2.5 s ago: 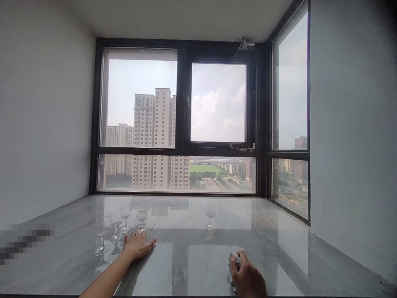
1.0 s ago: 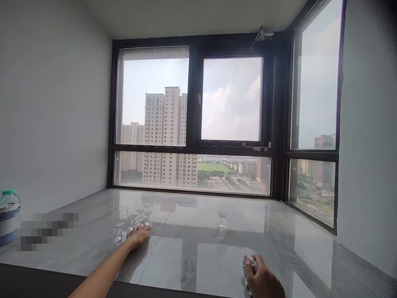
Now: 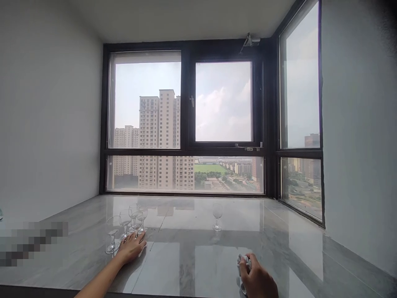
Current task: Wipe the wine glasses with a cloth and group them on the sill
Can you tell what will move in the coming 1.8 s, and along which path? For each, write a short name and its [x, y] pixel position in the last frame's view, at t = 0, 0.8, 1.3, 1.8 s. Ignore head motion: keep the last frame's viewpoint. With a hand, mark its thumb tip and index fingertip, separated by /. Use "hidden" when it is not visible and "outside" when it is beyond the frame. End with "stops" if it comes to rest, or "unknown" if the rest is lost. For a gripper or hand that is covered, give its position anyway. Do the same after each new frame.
left hand: [143, 243]/[143, 234] [150, 250]/[144, 239] [215, 232]/[211, 213] [223, 209]/[215, 198]

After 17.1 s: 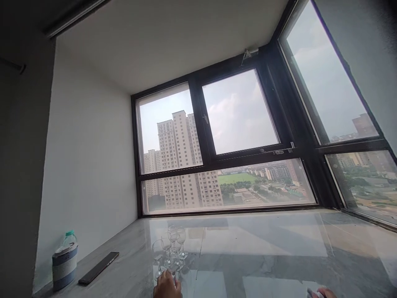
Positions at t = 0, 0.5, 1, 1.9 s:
left hand: [174, 280]/[172, 274] [175, 280]/[173, 279] [176, 280]/[174, 283] [177, 278]/[175, 284]

